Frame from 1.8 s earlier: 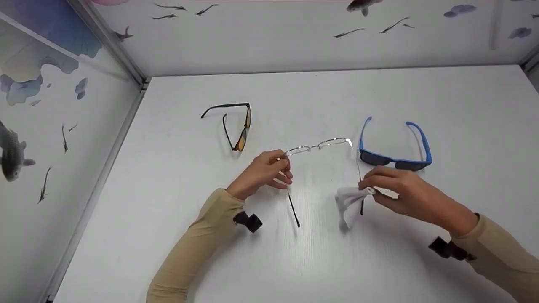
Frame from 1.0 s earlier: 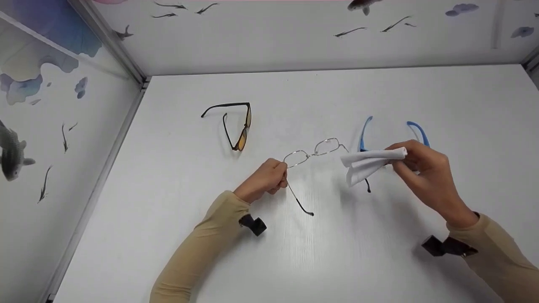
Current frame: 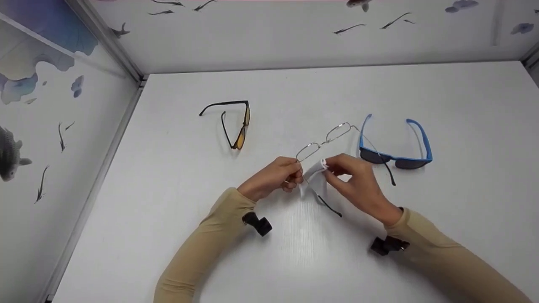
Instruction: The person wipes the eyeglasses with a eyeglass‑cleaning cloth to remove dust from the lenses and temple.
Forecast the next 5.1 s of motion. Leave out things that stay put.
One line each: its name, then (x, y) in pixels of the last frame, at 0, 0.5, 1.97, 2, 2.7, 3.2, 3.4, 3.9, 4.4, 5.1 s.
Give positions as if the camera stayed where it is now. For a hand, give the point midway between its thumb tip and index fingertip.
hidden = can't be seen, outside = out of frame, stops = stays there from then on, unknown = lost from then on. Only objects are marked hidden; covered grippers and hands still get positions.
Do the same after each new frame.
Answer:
silver wire-frame eyeglasses: (325, 146) (326, 145) (303, 132) (304, 133) (321, 142) (323, 148) (323, 148) (312, 139) (285, 127) (267, 106)
white cleaning cloth: (313, 174) (311, 181) (326, 200) (326, 200) (314, 196) (313, 192) (313, 190) (320, 202) (344, 184) (351, 174)
left hand: (304, 173) (302, 169) (286, 162) (286, 162) (302, 173) (303, 175) (303, 175) (293, 169) (274, 156) (261, 133)
right hand: (328, 170) (316, 178) (339, 197) (338, 196) (320, 182) (316, 174) (315, 173) (329, 186) (360, 178) (370, 170)

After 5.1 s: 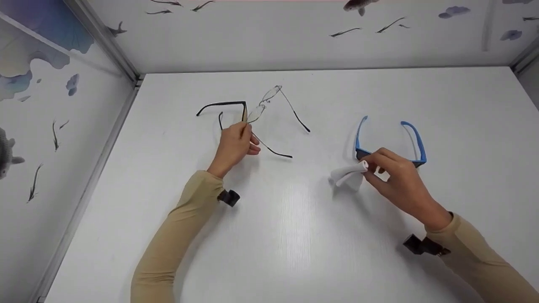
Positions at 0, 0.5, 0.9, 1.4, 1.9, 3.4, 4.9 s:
silver wire-frame eyeglasses: (264, 107) (279, 89) (297, 115) (305, 147) (307, 146) (297, 126) (297, 126)
white cleaning cloth: (348, 174) (351, 176) (352, 178) (352, 174) (360, 161) (406, 119) (389, 122)
blue sunglasses: (389, 157) (389, 157) (389, 157) (389, 157) (389, 157) (397, 155) (377, 107)
left hand: (258, 133) (257, 107) (270, 133) (280, 159) (280, 152) (367, 153) (363, 149)
right hand: (366, 171) (369, 173) (369, 174) (370, 172) (380, 157) (422, 108) (391, 113)

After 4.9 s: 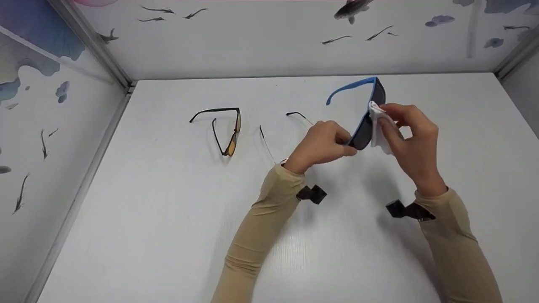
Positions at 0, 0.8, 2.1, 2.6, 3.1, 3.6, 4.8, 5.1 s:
white cleaning cloth: (380, 127) (348, 132) (356, 140) (356, 137) (356, 134) (355, 136) (373, 137) (375, 118)
blue sunglasses: (368, 113) (344, 108) (344, 114) (347, 113) (348, 115) (347, 116) (343, 124) (354, 137)
left hand: (356, 154) (343, 150) (339, 154) (342, 153) (344, 153) (344, 155) (332, 164) (330, 177)
right hand: (382, 118) (350, 129) (352, 130) (353, 131) (354, 132) (355, 135) (376, 130) (379, 116)

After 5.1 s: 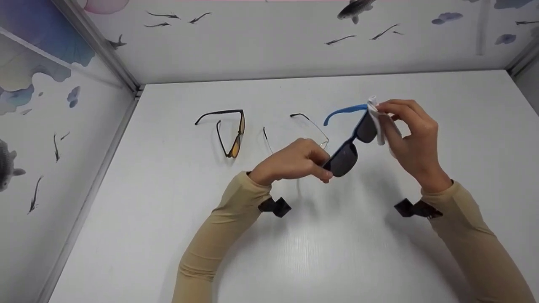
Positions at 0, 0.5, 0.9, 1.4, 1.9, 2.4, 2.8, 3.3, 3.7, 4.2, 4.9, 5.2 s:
white cleaning cloth: (377, 119) (372, 136) (360, 139) (357, 138) (349, 138) (345, 135) (377, 105) (369, 122) (342, 136) (343, 132) (360, 139) (353, 143)
blue sunglasses: (353, 139) (345, 141) (347, 139) (348, 135) (349, 133) (350, 133) (358, 143) (354, 137) (350, 140) (352, 138) (352, 122) (346, 114)
left hand: (332, 178) (327, 180) (326, 179) (329, 177) (336, 176) (336, 177) (336, 183) (337, 180) (333, 176) (335, 167) (337, 162) (339, 155)
right hand: (382, 116) (375, 133) (365, 138) (366, 140) (358, 140) (358, 134) (382, 106) (378, 119) (353, 140) (354, 136) (370, 131) (365, 134)

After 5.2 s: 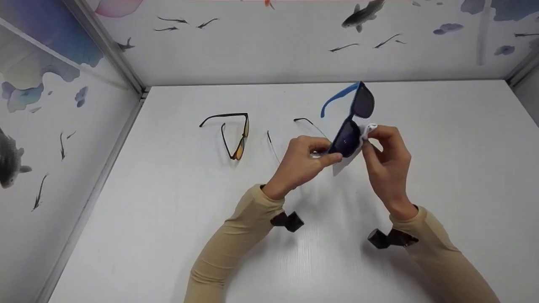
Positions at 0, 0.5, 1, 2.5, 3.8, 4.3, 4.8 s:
white cleaning cloth: (357, 146) (347, 150) (375, 134) (378, 130) (340, 139) (333, 147) (335, 156)
blue sunglasses: (351, 118) (342, 109) (356, 125) (367, 127) (354, 133) (349, 136) (351, 138)
left hand: (344, 158) (344, 153) (352, 170) (358, 172) (330, 160) (328, 166) (329, 169)
right hand: (369, 139) (356, 150) (384, 129) (377, 141) (348, 142) (341, 150) (342, 158)

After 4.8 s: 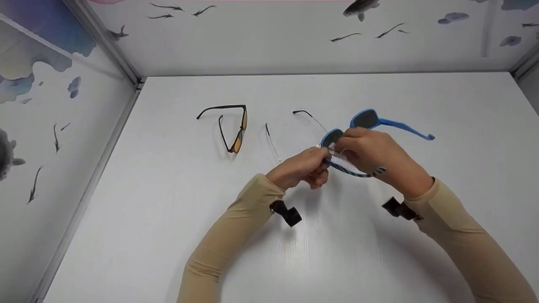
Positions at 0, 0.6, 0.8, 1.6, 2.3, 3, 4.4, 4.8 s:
white cleaning cloth: (334, 150) (334, 138) (333, 157) (338, 139) (337, 138) (371, 132) (376, 129) (365, 145)
blue sunglasses: (350, 132) (348, 131) (347, 131) (349, 126) (358, 128) (353, 132) (359, 142) (358, 142)
left hand: (328, 163) (326, 165) (323, 164) (327, 159) (337, 162) (332, 162) (341, 173) (340, 173)
right hand: (341, 152) (341, 144) (331, 149) (339, 140) (343, 143) (379, 121) (381, 129) (373, 140)

